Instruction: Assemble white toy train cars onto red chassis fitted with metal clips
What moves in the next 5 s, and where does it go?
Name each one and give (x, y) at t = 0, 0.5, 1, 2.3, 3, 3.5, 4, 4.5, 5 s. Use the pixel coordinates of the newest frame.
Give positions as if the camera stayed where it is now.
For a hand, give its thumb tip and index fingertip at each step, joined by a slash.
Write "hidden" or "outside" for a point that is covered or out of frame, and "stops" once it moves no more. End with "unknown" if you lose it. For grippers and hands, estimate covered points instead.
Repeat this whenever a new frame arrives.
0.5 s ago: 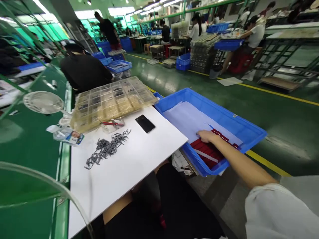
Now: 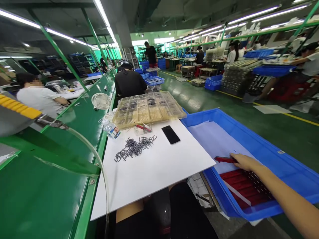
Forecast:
red chassis strip: (233, 163) (226, 151) (161, 180) (141, 177) stops
thin metal pick tool: hidden hidden hidden (162, 137) (182, 127) (180, 128) stops

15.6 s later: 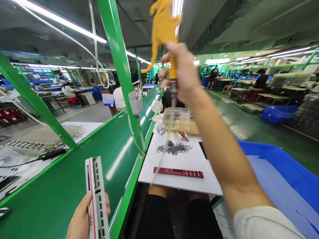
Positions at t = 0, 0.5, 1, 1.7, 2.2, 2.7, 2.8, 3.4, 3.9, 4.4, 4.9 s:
white toy train car: (97, 202) (163, 222) (153, 212) (153, 209) (144, 200) (147, 206) (145, 210) (187, 215) (199, 170) (197, 168) (196, 168)
yellow air blow gun: (165, 33) outside outside outside (199, 183) (134, 87) (132, 93) hidden hidden hidden hidden
left hand: (96, 188)/(103, 194) (166, 218)/(169, 237) (157, 211)/(158, 229) (156, 208)/(154, 227) (145, 199)/(150, 216) (145, 205)/(157, 211) (146, 206)/(159, 214) outside/(173, 228) (170, 173)/(172, 165) (166, 169)/(167, 164) (167, 169)/(167, 165)
right hand: (168, 44)/(162, 55) outside outside outside (188, 178)/(191, 173) (123, 91)/(132, 88) (126, 103)/(135, 96) (202, 219)/(205, 212) (205, 178)/(205, 172) (200, 173)/(196, 167) (199, 176)/(196, 169)

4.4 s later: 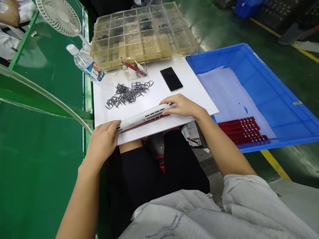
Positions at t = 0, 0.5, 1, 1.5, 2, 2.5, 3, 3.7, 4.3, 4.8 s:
white toy train car: (144, 118) (144, 119) (149, 132) (164, 175) (150, 183) (144, 184) (111, 185) (117, 183) (118, 185) (118, 187)
small dark U-shaped clip: hidden hidden hidden hidden hidden hidden hidden (129, 102) (134, 110) (135, 109)
left hand: (119, 129)/(121, 121) (121, 128)/(122, 122) (128, 147)/(128, 132) (133, 198)/(138, 179) (124, 203)/(126, 183) (118, 198)/(118, 180) (125, 181)/(121, 179) (120, 178)/(127, 176) (123, 176)/(130, 170) (123, 174)/(130, 169)
right hand: (162, 114)/(158, 108) (163, 117)/(160, 110) (173, 117)/(172, 116) (199, 144)/(192, 144) (174, 183)/(170, 161) (172, 184)/(171, 162) (147, 193)/(152, 185) (128, 99)/(131, 99) (137, 108)/(135, 109) (136, 107)/(138, 111)

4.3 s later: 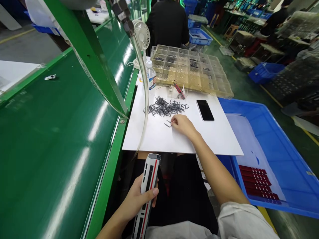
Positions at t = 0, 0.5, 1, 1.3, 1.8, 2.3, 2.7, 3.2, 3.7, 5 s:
white toy train car: (147, 196) (147, 198) (148, 196) (150, 197) (155, 195) (164, 194) (165, 196) (170, 197) (173, 202) (139, 208)
small dark U-shaped clip: (168, 123) (172, 124) (173, 123) (175, 130) (170, 157) (173, 179) (173, 181) (177, 181) (183, 187) hidden
left hand: (158, 187)/(156, 183) (160, 185)/(157, 181) (158, 183)/(157, 182) (161, 187)/(159, 184) (166, 196)/(163, 191) (171, 208)/(168, 201) (170, 212)/(170, 203) (174, 212)/(173, 207) (176, 218)/(173, 215) (131, 207)/(144, 187)
right hand: (172, 123)/(170, 123) (174, 123)/(172, 126) (170, 123)/(173, 124) (176, 127)/(176, 121) (172, 157)/(167, 154) (179, 185)/(169, 180) (179, 199)/(171, 186) (182, 195)/(176, 185) (189, 199)/(182, 189) (193, 187)/(187, 174)

